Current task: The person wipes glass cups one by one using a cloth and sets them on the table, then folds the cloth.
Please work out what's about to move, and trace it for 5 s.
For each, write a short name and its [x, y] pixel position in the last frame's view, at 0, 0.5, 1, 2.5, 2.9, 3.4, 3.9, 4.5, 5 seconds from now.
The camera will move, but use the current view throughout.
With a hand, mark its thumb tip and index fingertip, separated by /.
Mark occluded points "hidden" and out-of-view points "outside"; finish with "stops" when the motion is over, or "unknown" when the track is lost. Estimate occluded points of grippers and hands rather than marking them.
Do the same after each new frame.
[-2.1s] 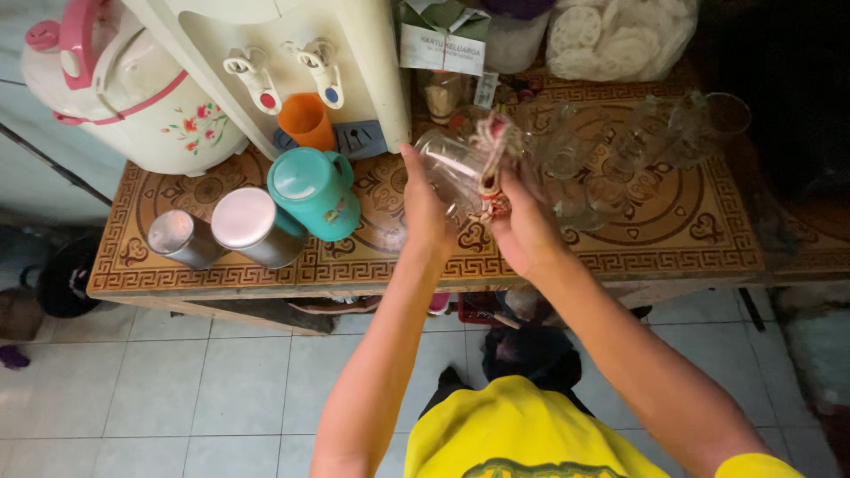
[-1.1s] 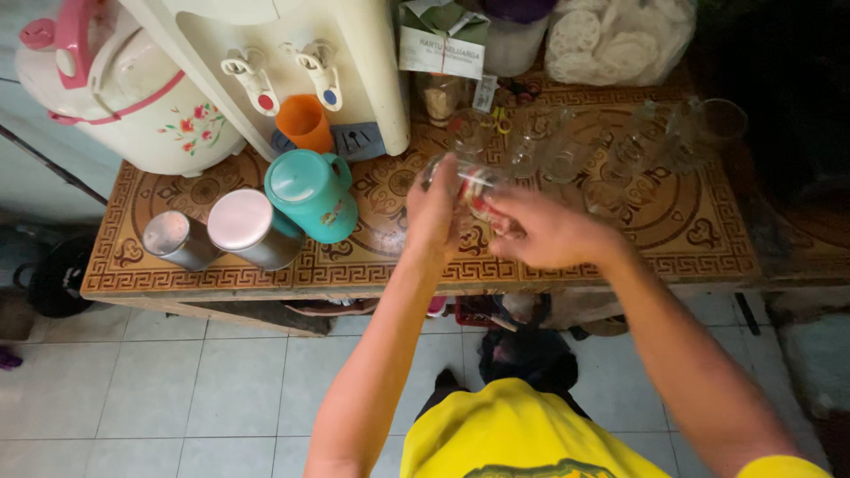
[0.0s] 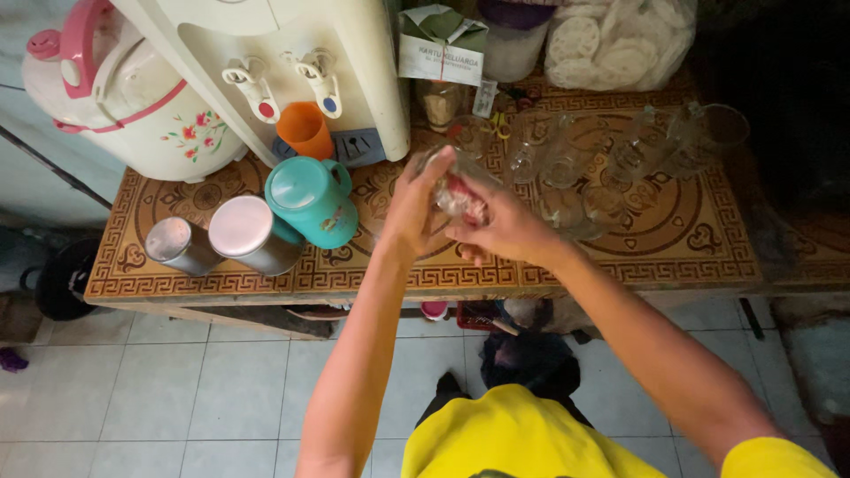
clear glass mug: [456, 185] [452, 170] [452, 157] [423, 170] [427, 221] [452, 211] [454, 209] [407, 219] [407, 219]
red and white checked cloth: [466, 202] [464, 197] [461, 205] [460, 186] [472, 205] [478, 199] [487, 191] [530, 187] [575, 195]
left hand: [449, 152]/[450, 155] [412, 124]/[437, 123] [448, 131]/[425, 132] [416, 141]/[410, 157] [410, 193]/[425, 197] [428, 197]/[417, 190] [432, 209]/[424, 188] [516, 189]/[491, 178] [527, 200]/[531, 195]
right hand: [454, 230]/[444, 164] [472, 221]/[430, 176] [462, 216]/[438, 173] [461, 203]/[455, 182] [462, 226]/[467, 194] [465, 203]/[469, 208] [477, 192]/[489, 175] [568, 181]/[559, 166] [605, 190]/[611, 154]

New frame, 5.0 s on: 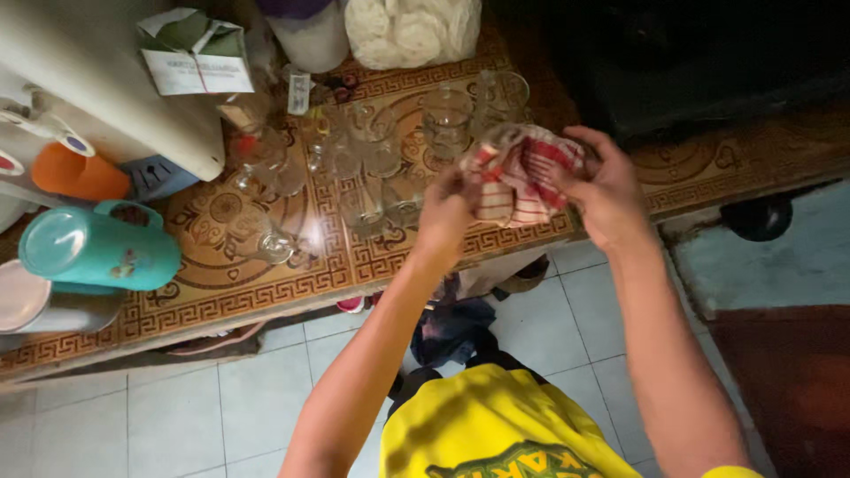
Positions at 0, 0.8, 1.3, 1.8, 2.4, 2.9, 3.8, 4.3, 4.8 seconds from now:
red and white checked cloth: [525, 175] [544, 202] [611, 218] [627, 209] [654, 201] [658, 204] [645, 202] [634, 210] [631, 208]
left hand: [476, 178]/[482, 173] [502, 218]/[483, 176] [570, 192]/[580, 179] [587, 217]/[585, 210] [638, 221]/[635, 200] [629, 235]/[641, 209] [616, 230]/[636, 220] [605, 220]/[586, 189] [625, 219]/[612, 201]
right hand: [554, 172]/[566, 133] [611, 152]/[625, 130] [636, 218]/[633, 184] [667, 192]/[679, 183] [680, 209]/[684, 189] [704, 218]/[685, 204] [670, 205]/[699, 206] [629, 248]/[627, 206] [647, 209]/[656, 194]

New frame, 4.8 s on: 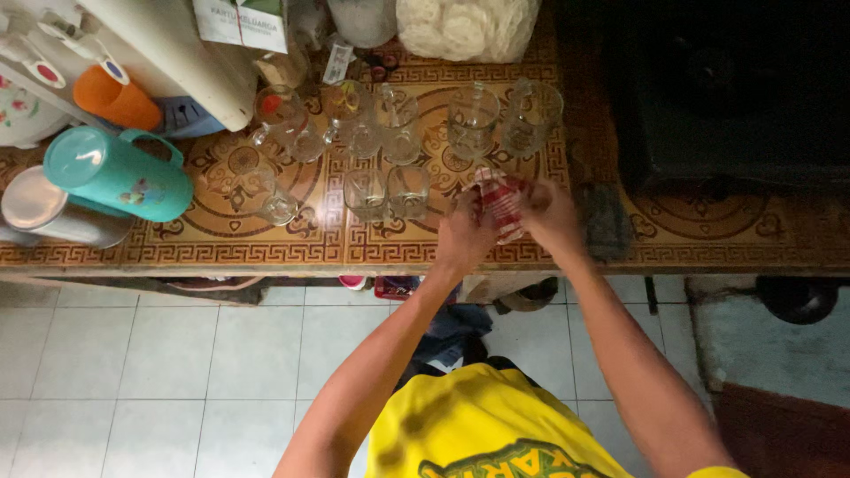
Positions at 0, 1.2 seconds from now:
red and white checked cloth: [501, 203] [540, 211]
left hand: [485, 213]/[479, 197] [512, 212]/[495, 180]
right hand: [520, 203]/[532, 189] [568, 197]/[577, 168]

